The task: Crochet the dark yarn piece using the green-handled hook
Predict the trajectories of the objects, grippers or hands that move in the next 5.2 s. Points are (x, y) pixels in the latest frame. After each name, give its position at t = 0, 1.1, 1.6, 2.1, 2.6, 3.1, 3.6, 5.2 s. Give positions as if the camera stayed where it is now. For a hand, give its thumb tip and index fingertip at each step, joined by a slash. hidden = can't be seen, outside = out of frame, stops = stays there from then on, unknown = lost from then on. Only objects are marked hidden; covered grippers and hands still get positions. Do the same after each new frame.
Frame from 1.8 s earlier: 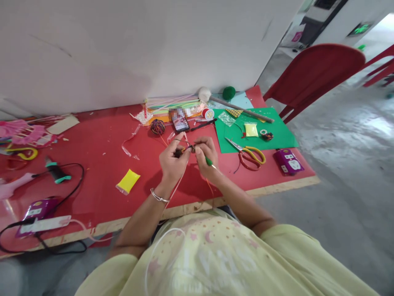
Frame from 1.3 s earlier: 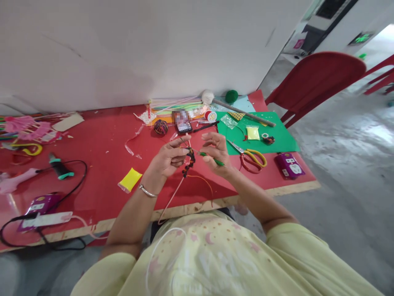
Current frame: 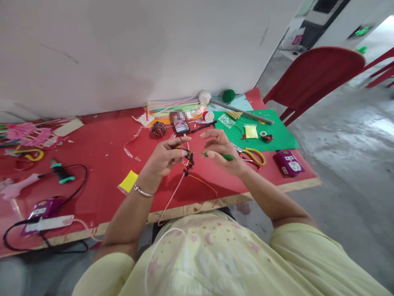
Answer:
green-handled crochet hook: (220, 155) (215, 162) (219, 153) (216, 148) (213, 144) (201, 160) (216, 148) (209, 148)
dark crocheted yarn piece: (189, 162) (185, 162) (192, 163) (193, 155) (200, 152) (190, 148) (204, 159) (188, 156)
left hand: (188, 154)/(191, 140) (182, 156)/(188, 144) (190, 158)/(193, 145) (190, 153)/(194, 142) (188, 151)/(186, 139) (189, 149)/(186, 138) (187, 156)/(188, 147) (187, 145)/(183, 133)
right hand: (207, 155)/(200, 157) (201, 165)/(198, 157) (206, 152)/(199, 159) unknown

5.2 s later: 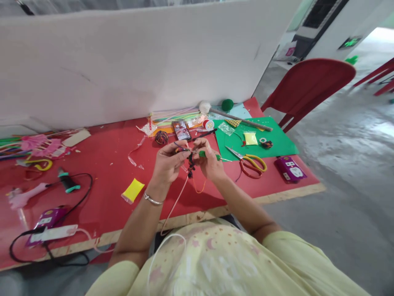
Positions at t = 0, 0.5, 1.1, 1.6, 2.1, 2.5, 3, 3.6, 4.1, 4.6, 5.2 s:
green-handled crochet hook: (211, 156) (207, 152) (213, 150) (211, 142) (203, 153) (209, 154) (208, 156) (210, 161) (214, 160) (214, 166) (208, 166)
dark crocheted yarn piece: (191, 164) (187, 160) (183, 158) (187, 159) (187, 153) (183, 164) (189, 161) (186, 164) (183, 165) (191, 162) (195, 163)
left hand: (190, 153)/(185, 142) (185, 149)/(182, 138) (184, 147)/(183, 138) (188, 150)/(188, 138) (186, 147)/(185, 136) (182, 152)/(183, 140) (189, 151)/(182, 134) (186, 154)/(184, 137) (186, 157)/(187, 140) (190, 155)/(188, 137) (193, 151)/(187, 135)
right hand: (205, 147)/(196, 159) (197, 148)/(190, 151) (198, 150)/(194, 148) (202, 136)/(192, 141) (202, 144)/(188, 147) (202, 151)/(194, 153) (202, 152)/(192, 153) (197, 162)/(195, 155) (201, 163)/(196, 158) (200, 164)/(199, 158) (197, 162)/(195, 156)

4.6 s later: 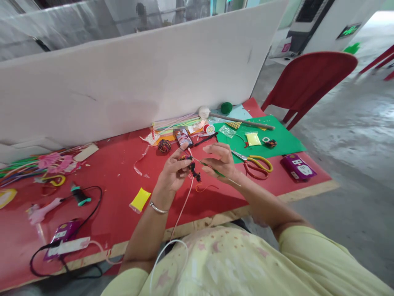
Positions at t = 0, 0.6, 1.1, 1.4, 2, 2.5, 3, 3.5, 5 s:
green-handled crochet hook: (215, 171) (210, 172) (210, 173) (212, 173) (222, 165) (218, 164) (216, 165) (216, 166) (217, 160)
dark crocheted yarn piece: (193, 169) (197, 170) (188, 176) (190, 176) (195, 169) (193, 169) (192, 167) (192, 168) (197, 166)
left hand: (191, 162)/(189, 144) (193, 158)/(188, 142) (186, 163)/(184, 148) (185, 163)/(184, 148) (186, 159)/(184, 146) (186, 159)/(184, 147) (184, 157)/(181, 146) (185, 158)/(183, 147) (192, 159)/(169, 140)
right hand: (202, 170)/(200, 164) (199, 168)/(197, 162) (199, 173)/(199, 169) (202, 173)/(202, 169) (206, 164)/(201, 164) (203, 162)/(200, 163) (201, 163)/(197, 163) (201, 165)/(197, 164) (202, 154)/(199, 159)

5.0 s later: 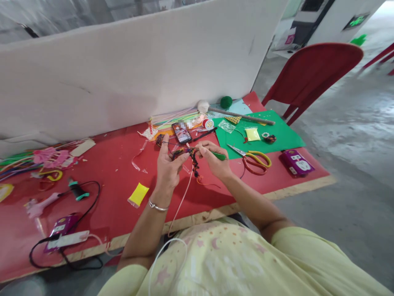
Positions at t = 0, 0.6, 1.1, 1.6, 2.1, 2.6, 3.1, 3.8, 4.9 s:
green-handled crochet hook: (215, 155) (215, 154) (217, 153) (217, 159) (216, 158) (210, 156) (212, 142) (209, 157) (208, 164)
dark crocheted yarn piece: (195, 161) (198, 171) (201, 168) (196, 164) (193, 163) (194, 158) (199, 167) (190, 160) (190, 154)
left hand: (189, 154)/(167, 135) (169, 149)/(171, 135) (186, 148)/(187, 135) (193, 150)/(183, 136) (188, 151)/(178, 138) (192, 151)/(180, 137) (192, 158)/(185, 140) (184, 153)/(176, 139) (188, 159)/(185, 149)
right hand: (201, 148)/(197, 154) (200, 149)/(197, 152) (204, 148)/(201, 151) (204, 151)/(199, 156) (201, 153)/(197, 158) (203, 143)/(195, 147) (199, 147)/(200, 152) (194, 155)/(193, 159) (194, 164)/(191, 163)

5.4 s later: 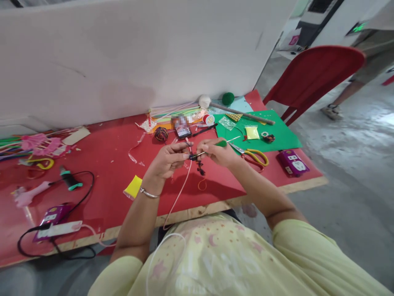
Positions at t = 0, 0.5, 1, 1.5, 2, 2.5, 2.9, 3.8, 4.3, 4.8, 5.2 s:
green-handled crochet hook: (217, 146) (211, 153) (214, 156) (212, 159) (209, 160) (209, 156) (208, 159) (214, 155) (212, 156) stops
dark crocheted yarn piece: (197, 161) (192, 157) (194, 159) (197, 158) (191, 155) (189, 154) (192, 154) (188, 155) stops
left hand: (191, 158)/(194, 145) (189, 153)/(185, 139) (191, 151)/(191, 142) (192, 150)/(184, 138) (190, 153)/(184, 142) (187, 150)/(184, 143) (187, 150)/(183, 140) (186, 150)/(184, 139) (189, 149)/(185, 138) (187, 150)/(186, 138) (185, 151)/(185, 136)
right hand: (201, 147)/(200, 154) (199, 147)/(195, 153) (201, 150)/(196, 158) (199, 149)/(195, 155) (196, 152)/(192, 156) (197, 151)/(191, 153) (196, 153)/(190, 153) (199, 151)/(192, 153) (197, 153)/(191, 153) (197, 158)/(192, 154) (199, 156)/(191, 156)

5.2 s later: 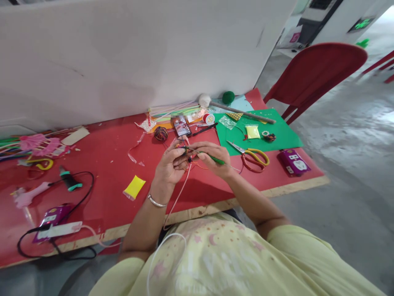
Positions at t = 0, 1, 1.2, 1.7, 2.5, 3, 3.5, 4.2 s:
green-handled crochet hook: (212, 158) (213, 161) (220, 157) (220, 153) (206, 160) (211, 157) (209, 159) (217, 157)
dark crocheted yarn piece: (188, 155) (188, 152) (194, 157) (197, 160) (190, 148) (191, 153) (190, 154) (190, 161)
left hand: (185, 151)/(185, 136) (185, 153)/(188, 138) (186, 154)/(190, 139) (189, 152)/(192, 141) (193, 148)/(185, 139) (191, 148)/(188, 140) (190, 147)/(187, 139) (187, 149)/(188, 141)
right hand: (199, 157)/(191, 156) (201, 162)/(195, 158) (205, 159)/(198, 159) (207, 150)/(199, 157) (196, 151)/(194, 149) (197, 155)/(193, 153) (195, 163)/(192, 153) (202, 157)/(195, 154)

